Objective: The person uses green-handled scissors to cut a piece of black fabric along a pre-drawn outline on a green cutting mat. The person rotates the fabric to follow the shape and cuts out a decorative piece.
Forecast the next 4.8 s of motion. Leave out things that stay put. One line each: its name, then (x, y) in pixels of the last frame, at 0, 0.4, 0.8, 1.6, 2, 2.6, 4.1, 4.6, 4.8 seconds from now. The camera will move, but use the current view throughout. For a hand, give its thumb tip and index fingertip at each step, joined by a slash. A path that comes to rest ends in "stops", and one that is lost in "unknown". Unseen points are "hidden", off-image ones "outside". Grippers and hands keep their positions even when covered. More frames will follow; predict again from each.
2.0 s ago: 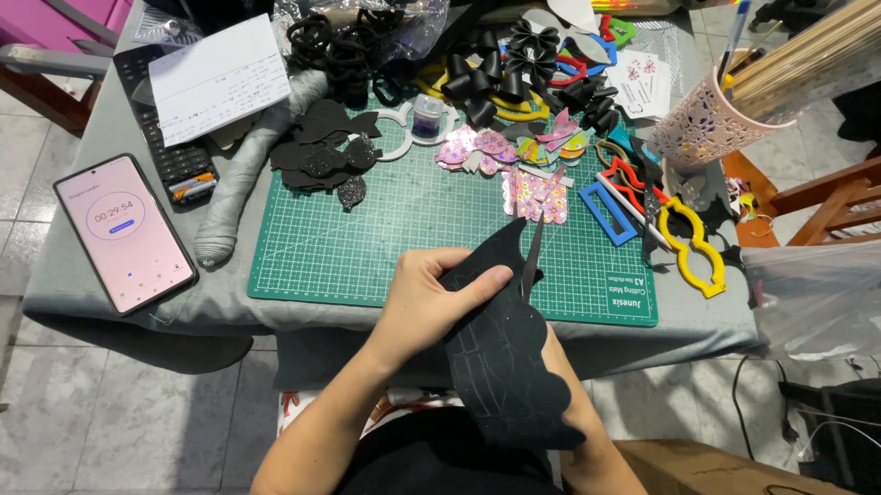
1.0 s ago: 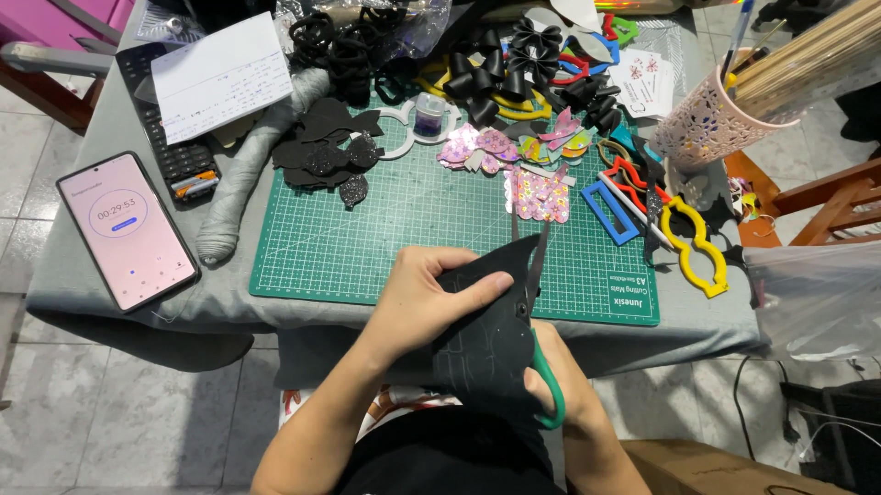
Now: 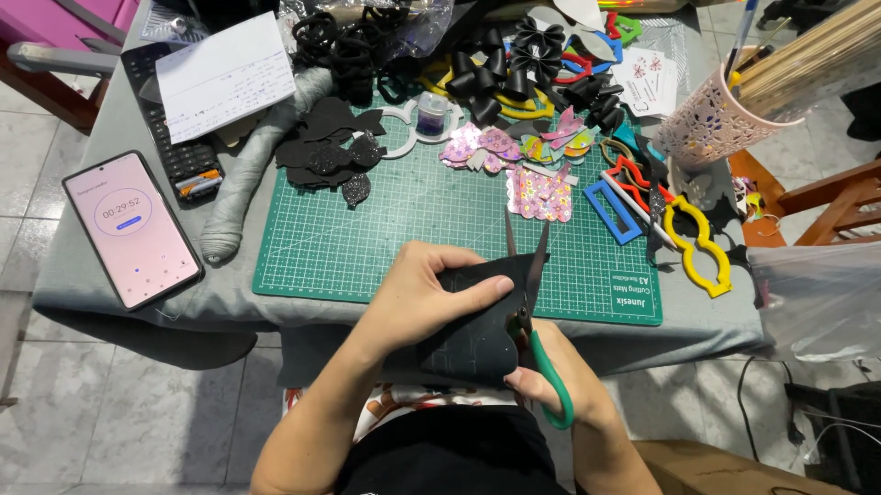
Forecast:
green-handled scissors: (524, 323) (529, 327) (534, 335) (542, 333) (543, 332) (525, 327) (540, 311) stops
black fabric sheet with drawn outlines: (475, 323) (470, 327) (470, 335) (470, 336) (471, 334) (478, 335) (463, 308) (491, 324) (494, 327)
left hand: (504, 284)/(498, 297) (503, 291)/(493, 304) (509, 300)/(500, 310) (510, 306)/(502, 315) (508, 289)/(506, 302) (511, 287)/(509, 297) (494, 276)/(486, 267) (519, 290)/(507, 290) (518, 287)/(501, 302)
right hand: (505, 367)/(507, 368) (516, 378)/(530, 373) (523, 384)/(529, 371) (536, 386)/(555, 375) (536, 384)/(555, 375) (494, 368)/(499, 364) (531, 365)/(534, 353) (506, 348)/(498, 330) (507, 344)/(494, 325)

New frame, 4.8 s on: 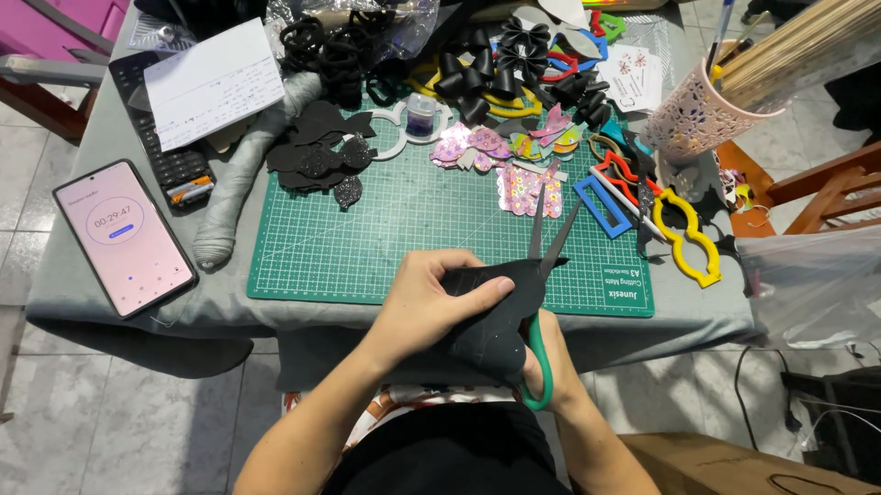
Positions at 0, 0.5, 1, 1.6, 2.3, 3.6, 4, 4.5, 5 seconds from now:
green-handled scissors: (534, 309) (537, 302) (545, 300) (552, 290) (651, 217) (579, 265) (520, 370) (502, 335) (504, 334)
black fabric sheet with drawn outlines: (485, 322) (457, 303) (455, 301) (429, 397) (476, 348) (482, 237) (485, 226) (501, 227) (504, 226)
small black fabric scrap: hidden hidden hidden (523, 279) hidden (676, 225) stops
left hand: (507, 281)/(491, 297) (489, 276)/(477, 272) (489, 271)/(480, 262) (445, 373)/(439, 367) (474, 329)/(480, 279) (467, 290)/(464, 243) (469, 281)/(474, 226) (485, 289)/(483, 226) (488, 292)/(487, 227)
right hand: (499, 338)/(486, 320) (527, 356)/(535, 346) (534, 352)/(557, 344) (528, 302)/(544, 277) (598, 226)/(623, 222) (515, 278)/(541, 298) (515, 421)/(507, 399) (487, 388)/(490, 369) (487, 386)/(494, 372)

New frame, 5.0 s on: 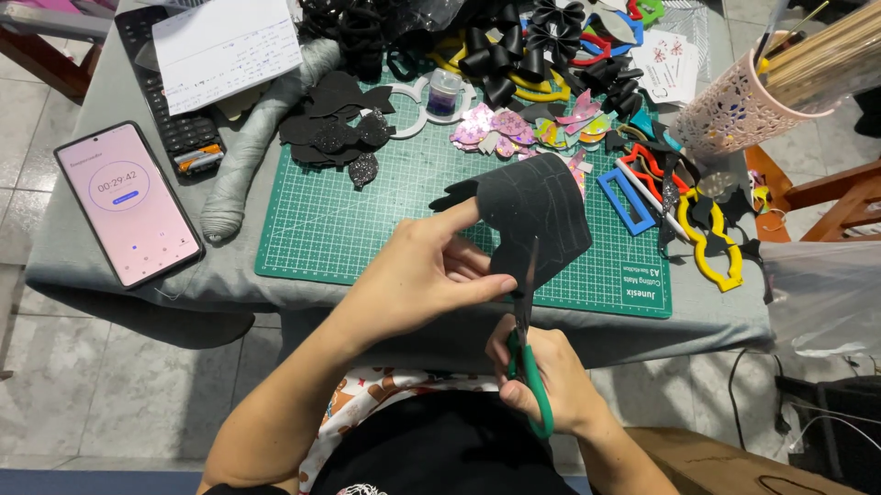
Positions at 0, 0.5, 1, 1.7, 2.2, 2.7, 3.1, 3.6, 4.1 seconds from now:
green-handled scissors: (523, 331) (524, 332) (531, 332) (533, 321) (534, 321) (538, 324) (542, 331) stops
left hand: (511, 288)/(513, 219) (512, 289)/(516, 217) (521, 290)/(516, 218) (527, 286)/(470, 258) (524, 288)/(466, 257) (527, 290)/(468, 260) (526, 293)/(474, 260) (526, 294)/(487, 252) (522, 298)/(520, 224)
right hand: (505, 385)/(508, 369) (504, 385)/(511, 374) (526, 394)/(509, 371) (527, 379)/(497, 354) (524, 379)/(512, 363) (532, 384)/(513, 360) (532, 386)/(522, 373) (541, 391)/(521, 367) (537, 395)/(530, 384)

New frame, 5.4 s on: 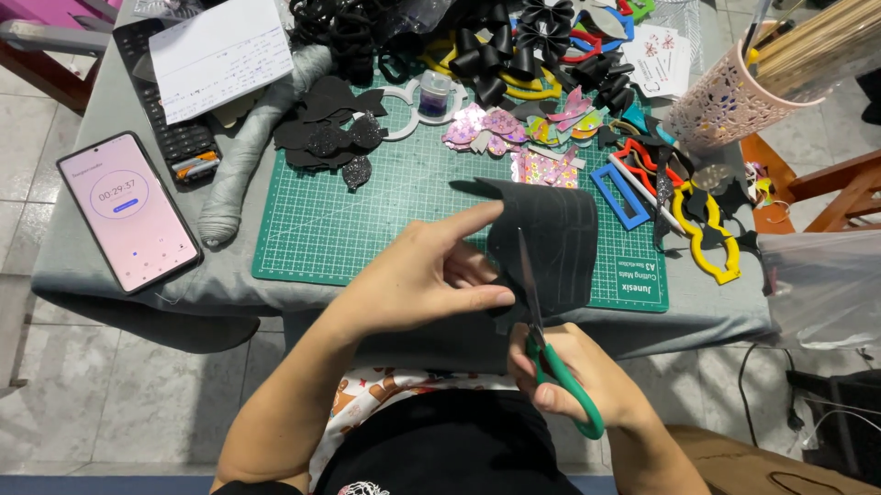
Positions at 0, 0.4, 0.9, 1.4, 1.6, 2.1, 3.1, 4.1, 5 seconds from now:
green-handled scissors: (537, 333) (538, 328) (541, 333) (538, 324) (542, 327) (542, 328) (516, 341) stops
black fabric sheet with drawn outlines: (544, 247) (549, 252) (554, 259) (556, 259) (555, 260) (555, 260) (525, 260) stops
left hand: (505, 304)/(508, 213) (505, 305)/(517, 214) (503, 313)/(527, 219) (507, 312)/(532, 218) (508, 313)/(533, 218) (507, 312)/(535, 220) (494, 305)/(493, 224) (500, 291)/(477, 264) (502, 287)/(462, 262)
right hand: (538, 395)/(536, 379) (542, 389)/(539, 375) (548, 396)/(553, 380) (551, 388)/(550, 369) (549, 389)/(552, 370) (541, 385)/(558, 371) (517, 390)/(509, 381) (511, 391)/(510, 383) (501, 383)/(512, 381)

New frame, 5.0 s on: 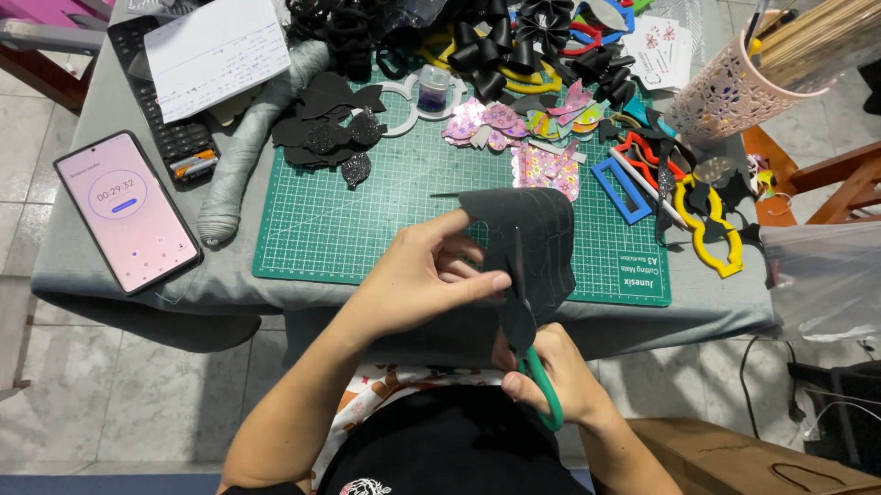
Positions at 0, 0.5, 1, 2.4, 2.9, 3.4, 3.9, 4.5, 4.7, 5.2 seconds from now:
green-handled scissors: (524, 334) (530, 334) (525, 323) (528, 319) (533, 319) (531, 317) (534, 315) (521, 340) (517, 308) (514, 307)
black fabric sheet with drawn outlines: (529, 250) (525, 241) (516, 223) (514, 225) (519, 226) (532, 234) (555, 255) (520, 241) (536, 247) (531, 247)
left hand: (504, 282)/(463, 258) (505, 279)/(499, 223) (510, 283)/(489, 227) (511, 284)/(490, 228) (511, 277)/(495, 219) (510, 284)/(500, 223) (517, 281)/(495, 205) (493, 261)/(481, 192) (500, 272)/(491, 201) (496, 277)/(489, 202)
right hand: (504, 379)/(515, 376) (529, 389)/(509, 369) (516, 375)/(505, 357) (519, 373)/(507, 356) (519, 374)/(515, 364) (525, 374)/(514, 364) (520, 370)/(514, 381) (524, 397)/(506, 387) (511, 363)/(489, 358) (505, 357)/(497, 363)

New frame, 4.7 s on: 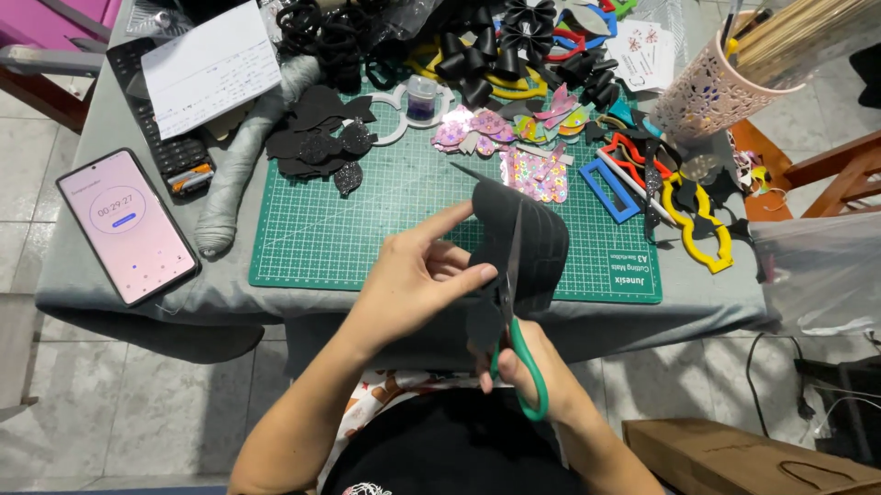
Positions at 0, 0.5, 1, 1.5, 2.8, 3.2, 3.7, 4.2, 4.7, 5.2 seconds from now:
green-handled scissors: (507, 308) (504, 307) (509, 314) (513, 316) (522, 321) (521, 320) (513, 323) (506, 337) (504, 343) (500, 350)
black fabric sheet with drawn outlines: (523, 247) (519, 248) (523, 253) (525, 249) (531, 261) (530, 263) (517, 269) (512, 270) (509, 270) (505, 276)
left hand: (489, 273)/(478, 204) (484, 278)/(477, 205) (489, 279)/(488, 195) (490, 285)/(496, 202) (498, 295)/(518, 212) (497, 297)/(517, 214) (485, 290)/(476, 293) (484, 305)/(482, 311) (486, 315)/(481, 322) (480, 287)/(475, 292)
right hand: (500, 361)/(482, 359) (495, 356)/(490, 363) (496, 365)/(505, 364) (511, 370)/(511, 364) (518, 378)/(529, 366) (513, 378)/(535, 366) (506, 372)/(524, 368) (494, 387)/(500, 384) (474, 385)/(496, 387) (483, 394)/(499, 394)

